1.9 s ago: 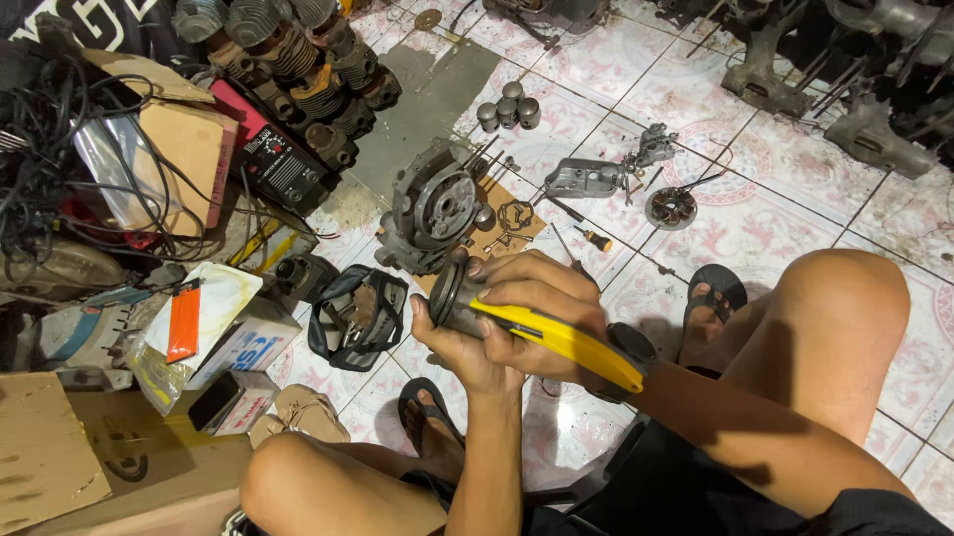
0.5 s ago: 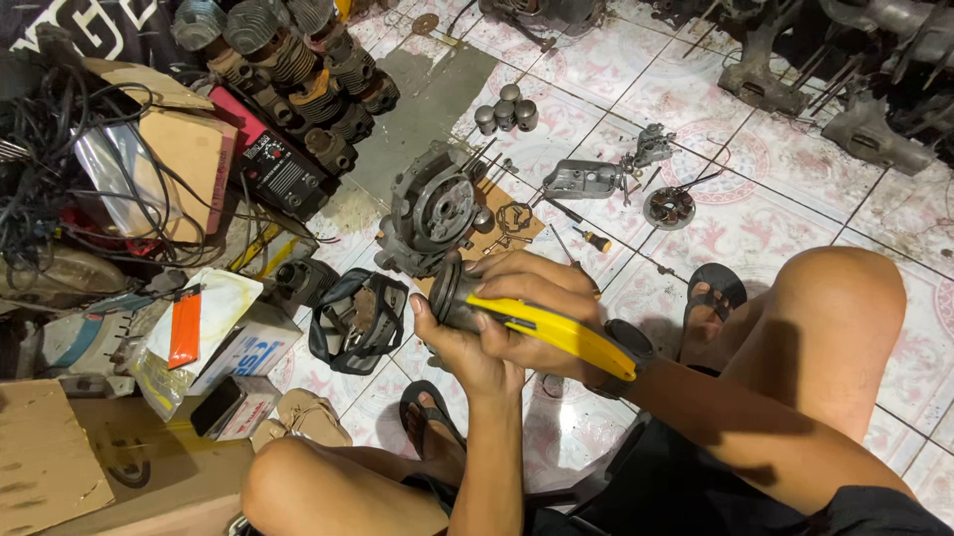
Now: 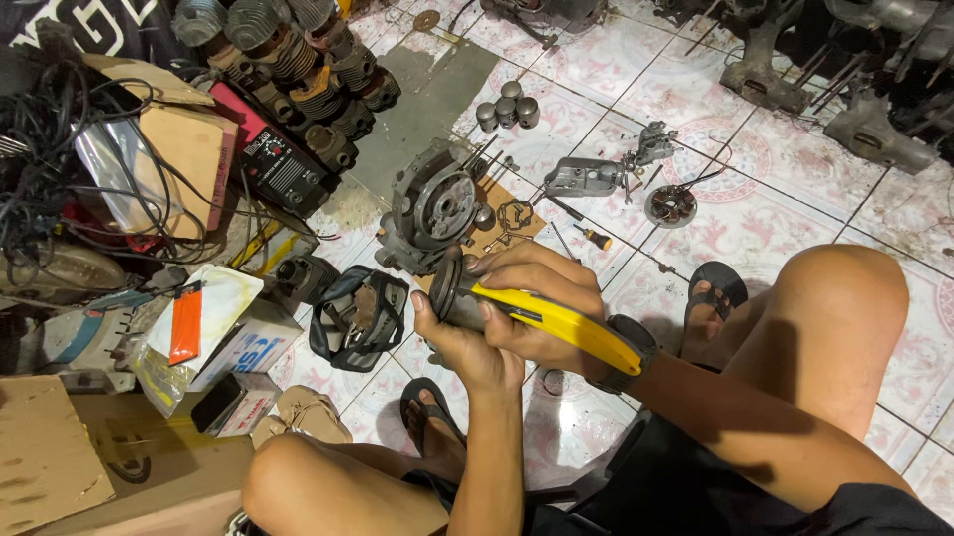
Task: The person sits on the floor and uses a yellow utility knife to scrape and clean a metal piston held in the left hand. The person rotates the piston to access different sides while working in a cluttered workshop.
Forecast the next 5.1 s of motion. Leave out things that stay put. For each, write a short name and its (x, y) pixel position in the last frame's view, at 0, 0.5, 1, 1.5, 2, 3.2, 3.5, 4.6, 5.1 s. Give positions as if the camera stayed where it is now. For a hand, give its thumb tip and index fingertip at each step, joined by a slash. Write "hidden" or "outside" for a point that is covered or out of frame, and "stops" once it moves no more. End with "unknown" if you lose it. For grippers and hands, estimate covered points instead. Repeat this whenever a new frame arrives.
yellow utility knife: (559, 322) (552, 330) (553, 318) (552, 324) (550, 326) (530, 336) stops
left hand: (416, 295)/(453, 247) (402, 295)/(451, 241) (394, 286)/(446, 235) (397, 286)/(451, 242) (403, 287)/(444, 242) (407, 287)/(451, 249) stops
right hand: (477, 302)/(483, 289) (473, 311)/(482, 293) (471, 298)/(479, 285) (475, 299)/(479, 286) (474, 304)/(478, 291) (455, 317)/(457, 300) (456, 309)/(457, 297) (454, 313)/(457, 300) (450, 316)/(456, 299)

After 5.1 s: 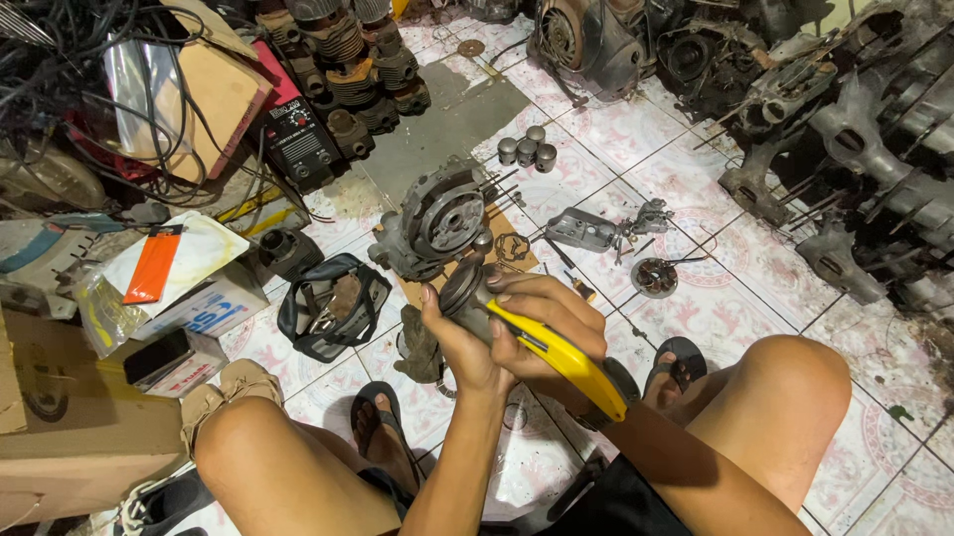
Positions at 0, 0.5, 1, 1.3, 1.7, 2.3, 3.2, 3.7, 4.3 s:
yellow utility knife: (559, 351) (562, 349) (559, 353) (557, 356) (566, 350) (566, 352) (564, 364) (564, 368) (557, 377)
right hand: (486, 315)/(496, 301) (494, 313)/(501, 299) (494, 321)/(498, 301) (490, 324)/(497, 304) (498, 314)/(505, 299) (496, 309)/(504, 298) (488, 324)/(498, 314) (489, 329)/(500, 313) (485, 344)/(491, 326)

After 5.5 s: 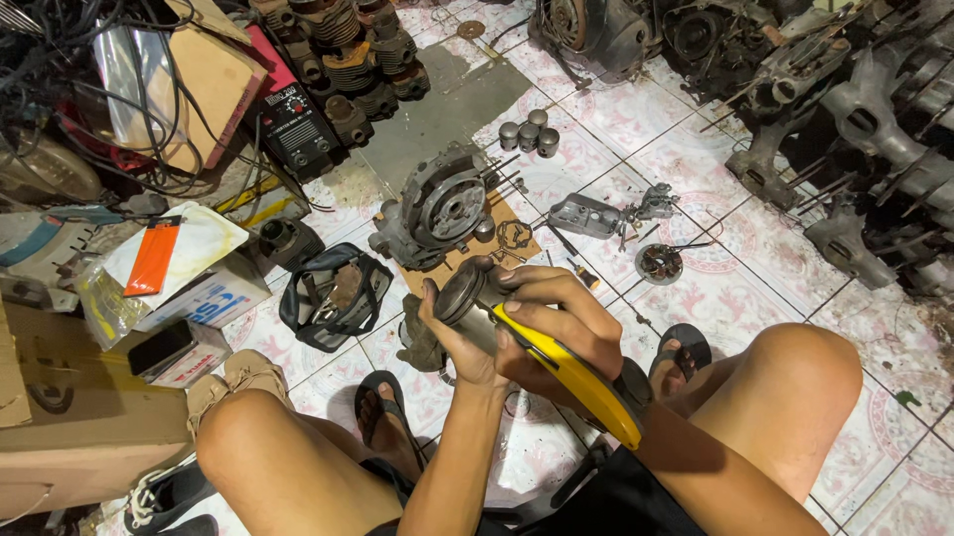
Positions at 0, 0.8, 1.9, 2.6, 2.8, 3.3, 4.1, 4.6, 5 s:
metal piston: (470, 302) (470, 304) (471, 304) (470, 304) (471, 304) (472, 305) (494, 286) (490, 265) (490, 259)
yellow utility knife: (568, 369) (573, 365) (576, 353) (568, 361) (572, 359) (577, 356) (625, 257) (615, 232) (616, 227)
left hand: (422, 288)/(484, 254) (429, 285)/(488, 264) (435, 281)/(474, 265) (437, 283)/(468, 270) (437, 282)/(472, 268) (436, 280)/(477, 264) (446, 260)/(511, 250) (468, 267)/(490, 234) (486, 262)/(478, 212)
right hand: (495, 325)/(503, 307) (496, 324)/(504, 308) (493, 316)/(505, 305) (484, 330)/(497, 313) (491, 322)/(502, 312) (503, 322)/(507, 304) (553, 249)/(558, 240) (548, 226)/(554, 224) (550, 220)/(558, 224)

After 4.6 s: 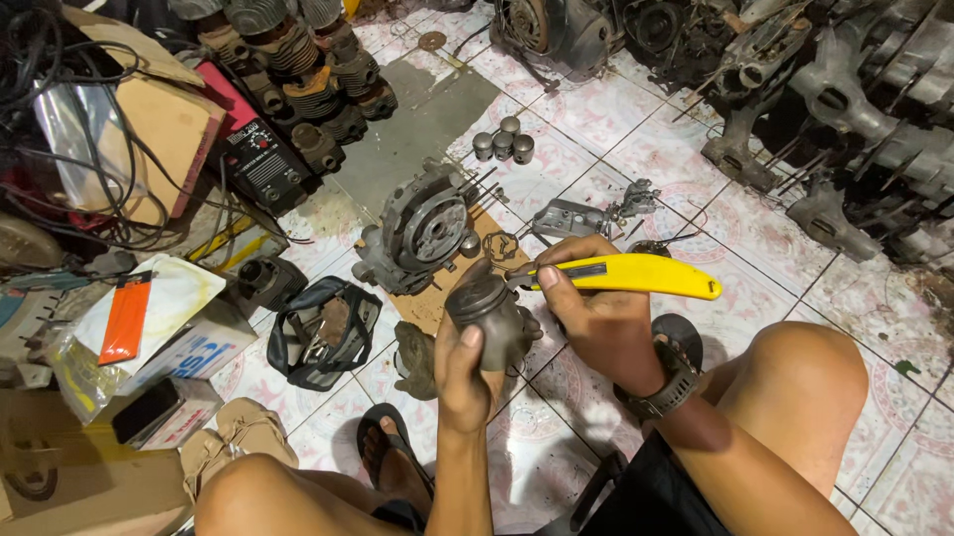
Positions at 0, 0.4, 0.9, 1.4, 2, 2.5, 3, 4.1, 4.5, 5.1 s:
yellow utility knife: (623, 274) (623, 267) (621, 294) (611, 325) (611, 305) (606, 305) (613, 314) (629, 315) stops
left hand: (466, 325)/(486, 280) (484, 316)/(471, 256) (501, 311)/(463, 260) (509, 309)/(459, 267) (491, 320)/(468, 270) (510, 315)/(462, 280) (510, 321)/(471, 280) (514, 328)/(466, 279) stops
right hand: (549, 271)/(554, 266) (551, 264)/(559, 265) (550, 276)/(558, 281) (534, 297)/(544, 284) (542, 318)/(536, 281) (539, 320)/(530, 286) (549, 320)/(531, 291) (553, 322)/(545, 297) (546, 322)/(535, 295) (552, 322)/(537, 299)

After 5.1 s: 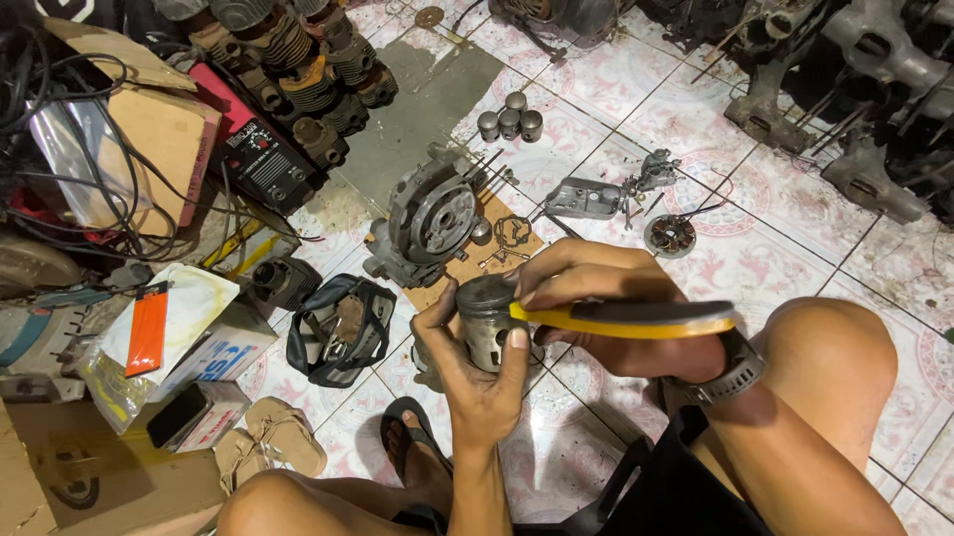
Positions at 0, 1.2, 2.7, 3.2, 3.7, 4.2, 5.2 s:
yellow utility knife: (623, 317) (625, 329) (617, 326) (623, 325) (618, 329) (619, 331) (613, 336)

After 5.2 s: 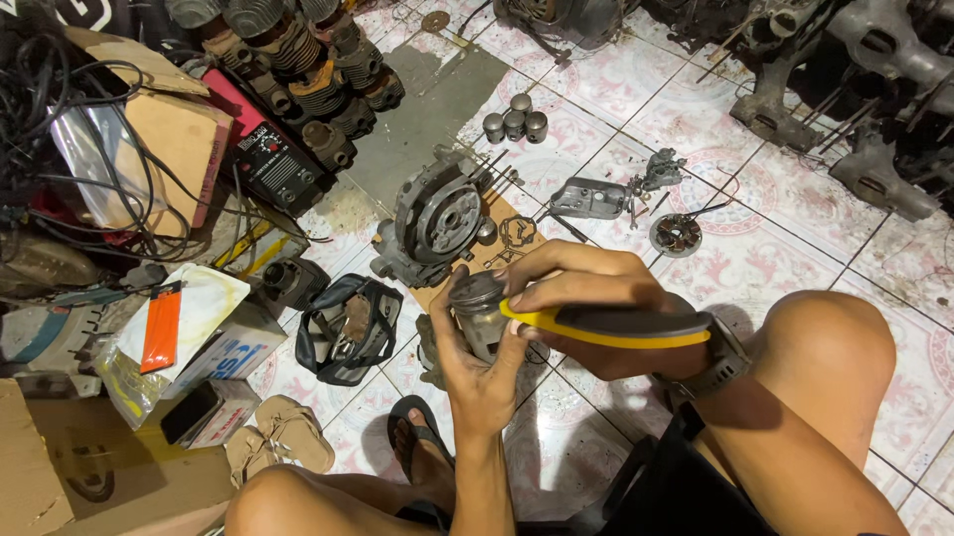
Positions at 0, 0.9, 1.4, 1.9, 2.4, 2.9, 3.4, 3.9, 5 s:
metal piston: (481, 313) (481, 314) (482, 315) (482, 317) (501, 329) (613, 390) (631, 379) (591, 309) (594, 312)
yellow utility knife: (605, 323) (609, 311) (615, 300) (603, 319) (659, 295) (871, 283) (898, 281) (776, 284) (769, 337)
left hand: (516, 325)/(462, 273) (509, 323)/(456, 278) (503, 324)/(451, 280) (510, 328)/(457, 284) (532, 340)/(471, 296) (669, 418)/(579, 316) (679, 411)/(592, 310) (626, 321)/(566, 258) (634, 326)/(573, 262)
right hand: (532, 332)/(509, 311) (529, 332)/(515, 306) (537, 324)/(525, 301) (532, 339)/(511, 312) (569, 320)/(562, 295) (765, 316)/(745, 295) (781, 308)/(776, 283) (669, 292)/(668, 261) (690, 342)/(663, 310)

